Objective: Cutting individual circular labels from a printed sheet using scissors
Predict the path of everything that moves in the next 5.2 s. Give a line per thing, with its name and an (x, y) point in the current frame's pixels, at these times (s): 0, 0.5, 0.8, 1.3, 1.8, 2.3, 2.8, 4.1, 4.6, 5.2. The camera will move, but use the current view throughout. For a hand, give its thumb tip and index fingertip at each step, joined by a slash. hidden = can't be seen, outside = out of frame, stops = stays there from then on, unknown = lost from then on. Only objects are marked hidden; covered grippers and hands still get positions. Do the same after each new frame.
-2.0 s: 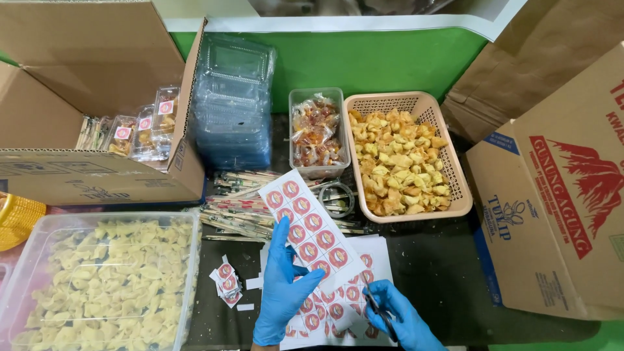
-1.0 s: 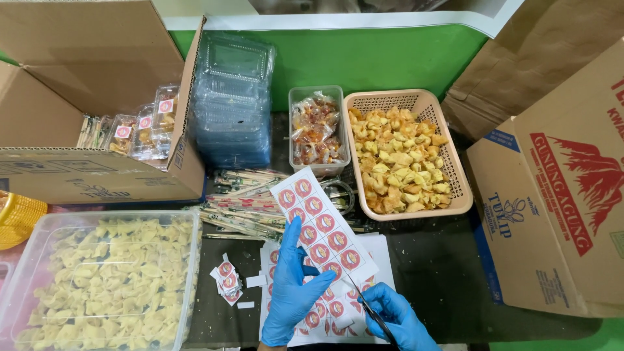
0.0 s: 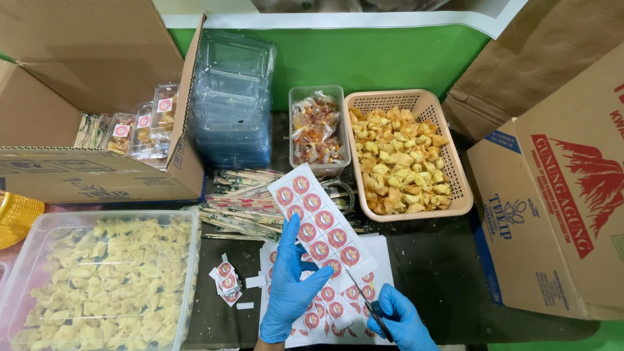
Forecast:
sheet of round red labels: (322, 228) (326, 231) (326, 231) (324, 231) (329, 233) (333, 234) (336, 237) (339, 242) (345, 245) (345, 247)
left hand: (331, 267)/(296, 219) (334, 269)/(303, 219) (335, 269)/(303, 219) (331, 262)/(300, 220) (336, 265)/(305, 223) (339, 267)/(308, 222) (341, 268)/(312, 222) (336, 262)/(314, 227) (344, 268)/(320, 229) (346, 270)/(322, 231)
right hand: (367, 313)/(386, 314) (369, 313)/(389, 314) (370, 310)/(390, 314) (367, 315)/(390, 316) (365, 314)/(392, 314) (371, 303)/(387, 313) (372, 303)/(390, 312) (372, 302)/(387, 312) (376, 297)/(377, 306) (374, 302)/(372, 295)

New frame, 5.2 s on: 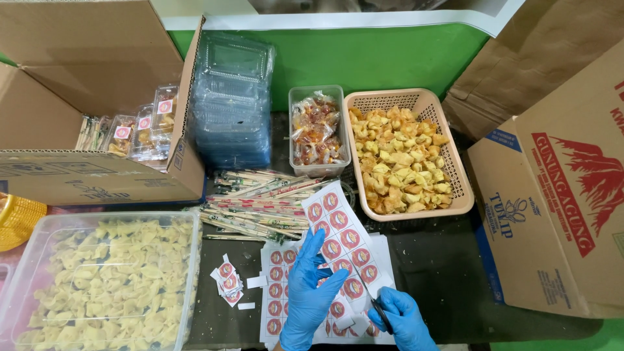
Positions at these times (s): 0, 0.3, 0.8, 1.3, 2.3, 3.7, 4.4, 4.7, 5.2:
sheet of round red labels: (345, 248) (348, 249) (349, 250) (352, 253) (355, 255) (355, 265) stops
left hand: (346, 270)/(321, 232) (349, 273)/(325, 234) (349, 276)/(326, 236) (353, 277)/(329, 236) (356, 281)/(335, 241) (343, 270)/(329, 242) (346, 273)/(332, 245) stops
right hand: (374, 302)/(372, 295) (378, 298)/(373, 290) (378, 298)/(386, 310) (377, 298)/(376, 297) (383, 292)/(374, 293) (376, 301)/(373, 286) (380, 297)/(373, 286) (381, 296)/(374, 285) (384, 290)/(372, 287)

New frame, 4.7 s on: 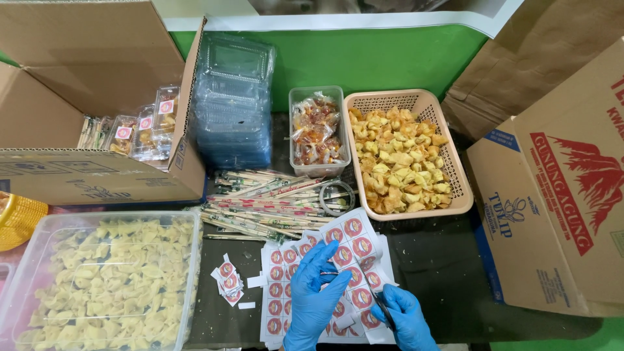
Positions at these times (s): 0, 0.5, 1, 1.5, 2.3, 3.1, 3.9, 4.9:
sheet of round red labels: (358, 267) (358, 267) (359, 270) (360, 269) (361, 273) (361, 276) (361, 278) (360, 283)
left hand: (347, 274)/(334, 245) (348, 274)/(333, 244) (350, 276)/(335, 246) (350, 276)/(337, 247) (352, 280)/(341, 251) (355, 283)/(343, 253) (360, 287)/(346, 256) (362, 292)/(350, 259)
right hand: (381, 295)/(374, 285) (384, 289)/(372, 286) (384, 290)/(371, 286) (379, 292)/(372, 296) (382, 288)/(371, 291) (382, 286)/(372, 293) stops

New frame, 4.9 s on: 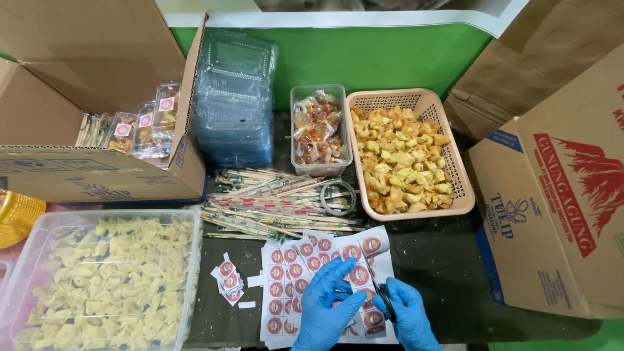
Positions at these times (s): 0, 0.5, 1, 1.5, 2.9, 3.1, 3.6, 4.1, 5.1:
black-handled scissors: (379, 292) (379, 296) (377, 296) (376, 294) (365, 282) (357, 283) (363, 286) (387, 291) (405, 282)
sheet of round red labels: (362, 284) (360, 284) (359, 286) (361, 287) (298, 284) (301, 291) stops
narrow strip of round red labels: hidden hidden hidden hidden (356, 271) (356, 271) (356, 271) (354, 274) (343, 277)
left hand: (364, 293)/(351, 260) (351, 272)/(344, 248) (351, 275)/(343, 250) (353, 277)/(346, 253) (292, 267)/(287, 243) (291, 268)/(290, 247) (341, 293)/(332, 252) (357, 273)/(365, 265) (371, 286)/(363, 271)
right hand: (387, 284)/(375, 282) (383, 286)/(372, 292) (381, 288)/(370, 291) (381, 286)/(371, 292) (371, 278)/(375, 296) (363, 279)/(366, 295) (370, 279)/(363, 298) (389, 292)/(390, 296) (377, 287)/(386, 268)

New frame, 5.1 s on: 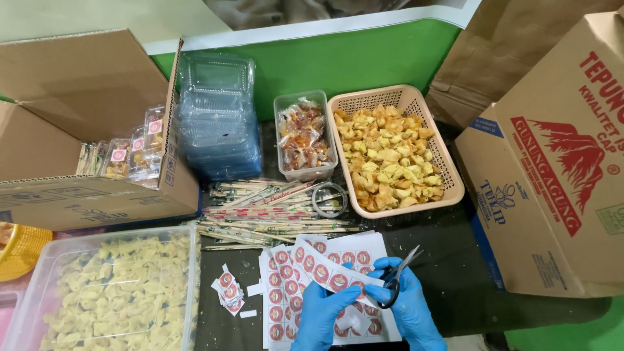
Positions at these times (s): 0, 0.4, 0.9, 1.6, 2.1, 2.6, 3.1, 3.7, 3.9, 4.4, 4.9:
black-handled scissors: (395, 277) (400, 275) (384, 297) (378, 301) (376, 302) (376, 300) (377, 300) (377, 299) stops
narrow strip of round red labels: (333, 277) (326, 276) (315, 265) (322, 272) stops
left hand: (358, 283)/(353, 269) (353, 274)/(349, 297) (346, 259)/(336, 252) (356, 261)/(325, 250) (355, 262)/(327, 252) (355, 262)/(333, 252) (355, 259)/(333, 248) (356, 259)/(327, 248) (355, 259)/(330, 248) (355, 259)/(327, 247) (360, 259)/(335, 248)
right hand: (367, 284)/(375, 264) (373, 282)/(380, 263) (370, 297)/(366, 275) (368, 304)/(361, 291) (365, 302)/(360, 282) (367, 304)/(360, 282) (367, 302)/(362, 284) (368, 301)/(361, 288) (371, 299)/(362, 287) (372, 296)/(361, 290) (373, 299)/(367, 284)

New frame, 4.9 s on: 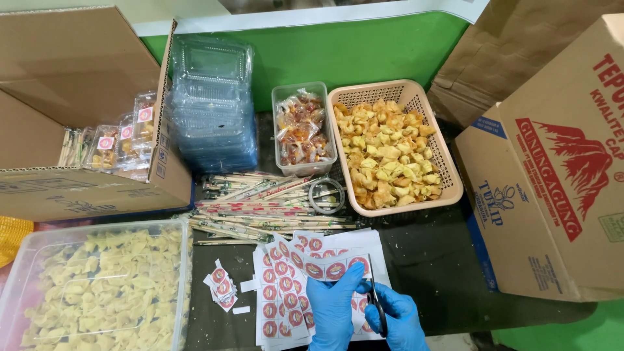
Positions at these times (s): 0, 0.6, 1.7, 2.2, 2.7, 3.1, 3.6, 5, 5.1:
black-handled scissors: (375, 296) (383, 295) (404, 278) (401, 274) (390, 280) (387, 278) (381, 301) (379, 306) (379, 306)
narrow strip of round red labels: (320, 270) (333, 267) (341, 257) (332, 246) (352, 250) (353, 249) (336, 244) stops
left hand: (359, 261)/(332, 248) (369, 263)/(341, 250) (373, 274)/(357, 263) (356, 272)/(320, 242) (363, 283)/(339, 243) (359, 285)/(356, 248) (347, 273)/(331, 230) (351, 278)/(335, 232) (351, 279)/(335, 231)
right hand: (368, 300)/(363, 284) (375, 300)/(374, 283) (410, 268)/(386, 268) (408, 267)/(392, 254) (368, 281)/(373, 268) (364, 284)/(371, 267) (371, 306)/(364, 289) (369, 309)/(364, 297) (372, 308)/(365, 294)

